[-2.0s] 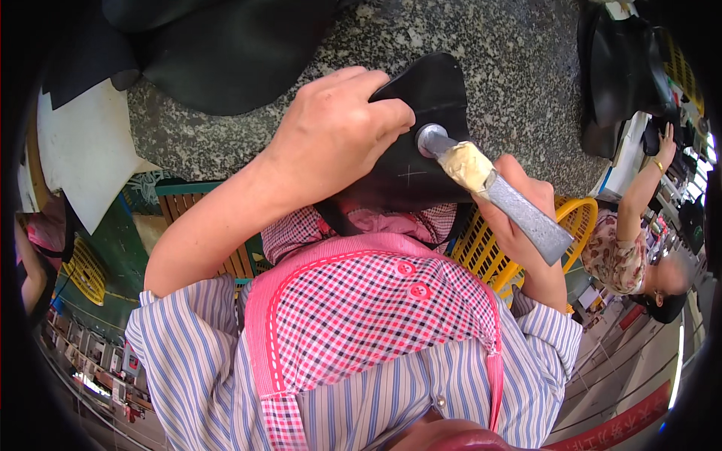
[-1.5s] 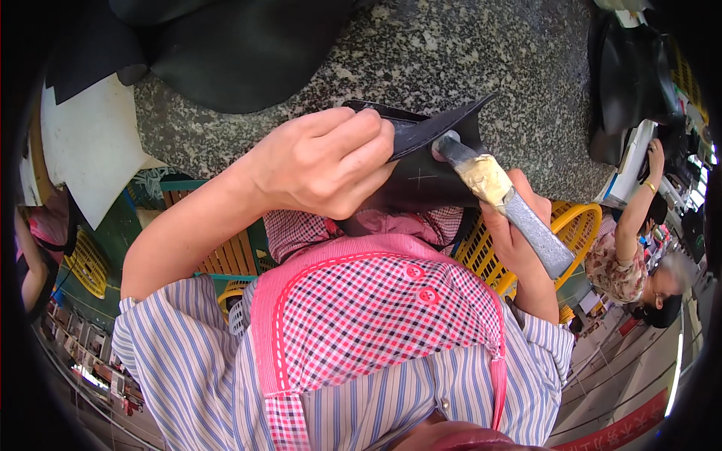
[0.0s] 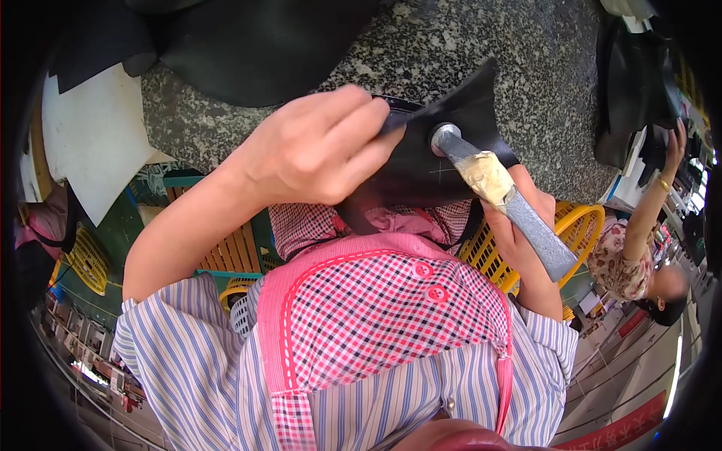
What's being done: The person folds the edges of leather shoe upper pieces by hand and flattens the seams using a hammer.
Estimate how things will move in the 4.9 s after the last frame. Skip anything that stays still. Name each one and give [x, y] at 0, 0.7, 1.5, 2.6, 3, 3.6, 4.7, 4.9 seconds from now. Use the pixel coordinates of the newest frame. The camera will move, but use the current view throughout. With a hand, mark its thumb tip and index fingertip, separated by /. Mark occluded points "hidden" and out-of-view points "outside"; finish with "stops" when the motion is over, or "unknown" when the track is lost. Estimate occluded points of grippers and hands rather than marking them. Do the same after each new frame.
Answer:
hammer with tape-wrapped metal head: [492, 186] [487, 187] [480, 182] [476, 182] [525, 179] [477, 143] [506, 118] [490, 128]
black leather shoe upper: [429, 152] [442, 156] [432, 138] [420, 137] [414, 137] [414, 134] [441, 132] [436, 132]
left hand: [363, 147]/[395, 126] [390, 148]/[406, 142] [390, 120]/[415, 104] [363, 130]/[381, 106] [375, 124]/[388, 104] [376, 118]/[388, 105] [401, 114]/[418, 101] [399, 113]/[414, 101]
right hand: [484, 194]/[497, 191] [472, 201]/[490, 188] [473, 188]/[483, 183] [468, 187]/[477, 181] [495, 173]/[517, 164] [478, 163]/[498, 164] [501, 151]/[516, 138] [506, 147]/[515, 145]

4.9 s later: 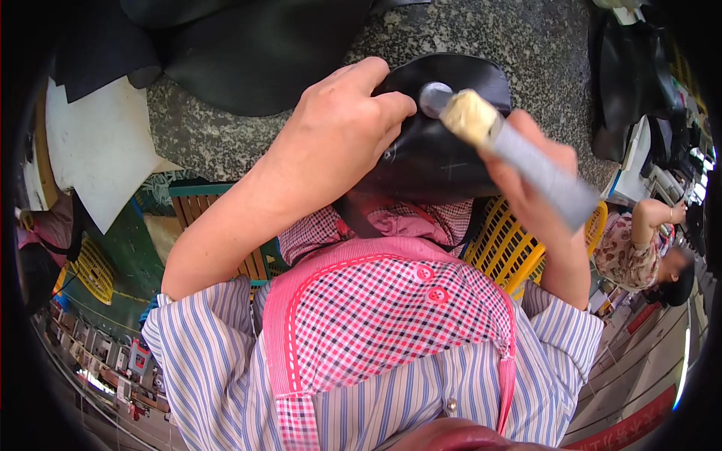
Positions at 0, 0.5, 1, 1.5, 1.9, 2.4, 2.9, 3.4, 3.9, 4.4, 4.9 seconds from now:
hammer with tape-wrapped metal head: [485, 129] [475, 180] [480, 129] [473, 140] [480, 140] [470, 131] [498, 104] [495, 109] [563, 144] [569, 162] [569, 162]
black leather shoe upper: [432, 135] [432, 138] [430, 142] [415, 142] [417, 144] [414, 145] [414, 138] [413, 143] [436, 143] [462, 159] [462, 180]
left hand: [395, 118]/[409, 106] [391, 117]/[409, 104] [393, 98]/[402, 82] [392, 108]/[386, 96] [379, 135]/[383, 107] [380, 134]/[381, 107] [376, 133]/[395, 53] [384, 130]/[402, 6] [359, 141]/[416, 102] [410, 132]/[425, 121] [411, 167]/[425, 103]
right hand: [501, 146]/[510, 144] [478, 194]/[496, 188] [488, 152]/[499, 138] [480, 158]/[502, 156] [485, 154]/[506, 154] [485, 152]/[507, 142] [500, 127]/[520, 118] [492, 138]/[495, 121] [555, 161]/[571, 155] [475, 173]/[501, 117] [480, 165]/[478, 147]

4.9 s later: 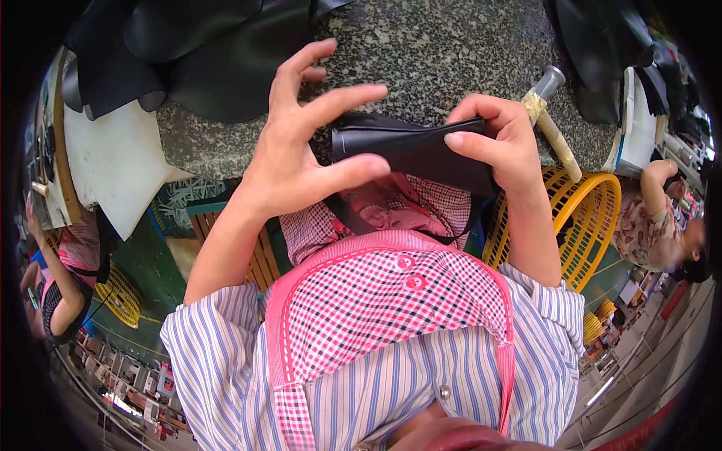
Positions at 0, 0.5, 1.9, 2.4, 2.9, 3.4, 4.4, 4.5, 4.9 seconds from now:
black leather shoe upper: [415, 150] [400, 157] [585, 84] [605, 72] stops
black leather shoe upper: hidden hidden hidden outside outside [342, 8] [512, 186] [453, 194] [387, 150]
left hand: [372, 149]/[373, 90] [381, 142]/[377, 133] [388, 131]/[370, 45] unknown
right hand: [447, 141]/[445, 125] [446, 135]/[448, 130] [607, 102]/[620, 103] outside outside outside [558, 179]/[566, 167] [475, 126]/[474, 116] [391, 70]/[389, 68]

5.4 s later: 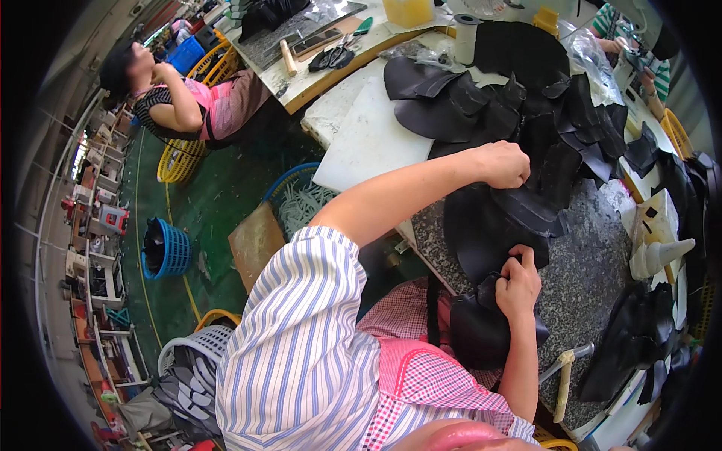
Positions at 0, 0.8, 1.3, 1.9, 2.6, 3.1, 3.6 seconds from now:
hammer with tape-wrapped metal head: [565, 371] [565, 371] [568, 372] [524, 375] [519, 373] [552, 347] [524, 367]
black leather shoe upper: [487, 325] [487, 347] [484, 353] [496, 346] [497, 339] stops
left hand: [516, 183]/[522, 186] [501, 345]/[537, 322] [524, 331]/[513, 323] [492, 332]/[515, 332] [509, 323]/[523, 319] [514, 319]/[520, 317] [500, 324]/[511, 324]
right hand: [507, 281]/[507, 280] [537, 330]/[549, 318] [563, 384]/[574, 376] [509, 390]/[516, 383] [508, 387]/[515, 384] [533, 370]/[542, 365] [513, 380]/[517, 382]

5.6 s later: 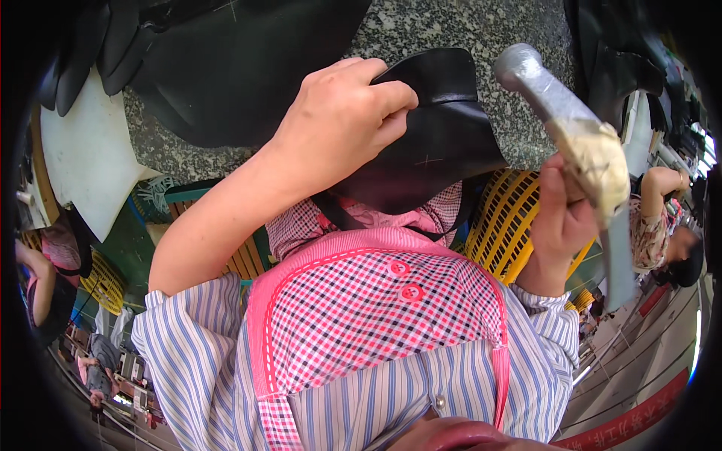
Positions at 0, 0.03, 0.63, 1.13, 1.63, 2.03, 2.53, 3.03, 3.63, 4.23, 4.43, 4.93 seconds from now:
hammer with tape-wrapped metal head: [587, 167] [576, 167] [471, 175] [472, 176] [478, 111] [457, 171] [467, 178] [542, 156] [461, 154] [461, 158] [506, 135] [459, 97]
black leather shoe upper: [426, 135] [427, 135] [417, 149] [409, 141] [416, 123] [413, 118] [408, 128] [413, 120] [411, 125] [411, 123] stops
left hand: [395, 110]/[411, 100] [397, 110]/[412, 100] [383, 134]/[404, 125] [376, 123]/[394, 105] [378, 114]/[387, 100] [374, 115]/[387, 99] [348, 139]/[369, 118] [357, 114]/[361, 104] [362, 118]/[382, 96] [351, 115]/[364, 94] [353, 102]/[365, 85] [356, 102]/[367, 86]
right hand: [524, 167]/[537, 153] [524, 167]/[541, 149] [474, 186]/[488, 184] [473, 187]/[483, 183] [477, 146]/[493, 133] [463, 186]/[477, 181] [466, 187]/[475, 181] [487, 153]/[511, 137] [466, 166]/[479, 166] [463, 168]/[474, 163] [495, 149]/[502, 129] [463, 122]/[467, 112]

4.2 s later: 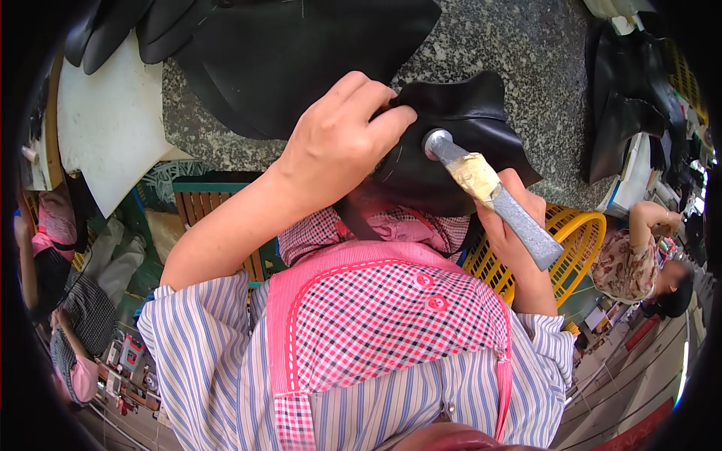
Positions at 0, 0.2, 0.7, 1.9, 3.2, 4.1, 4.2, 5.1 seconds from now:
hammer with tape-wrapped metal head: [479, 184] [524, 167] [485, 129] [475, 145] [494, 121] [462, 125] [516, 143] [580, 180]
black leather shoe upper: [443, 147] [439, 139] [439, 143] [439, 140] [441, 135] [447, 141] [448, 143] [468, 148]
left hand: [389, 132]/[406, 115] [392, 119]/[407, 106] [395, 120]/[408, 107] [398, 129]/[395, 106] [390, 130]/[408, 19] [381, 131]/[417, 34] [380, 134]/[423, 48] [448, 130]/[472, 104]
right hand: [481, 193]/[490, 190] [513, 178]/[520, 161] [486, 151]/[490, 143] [490, 159]/[494, 150] [496, 155]/[506, 145] [467, 162]/[473, 152] [504, 166]/[507, 156] [498, 164]/[528, 85]

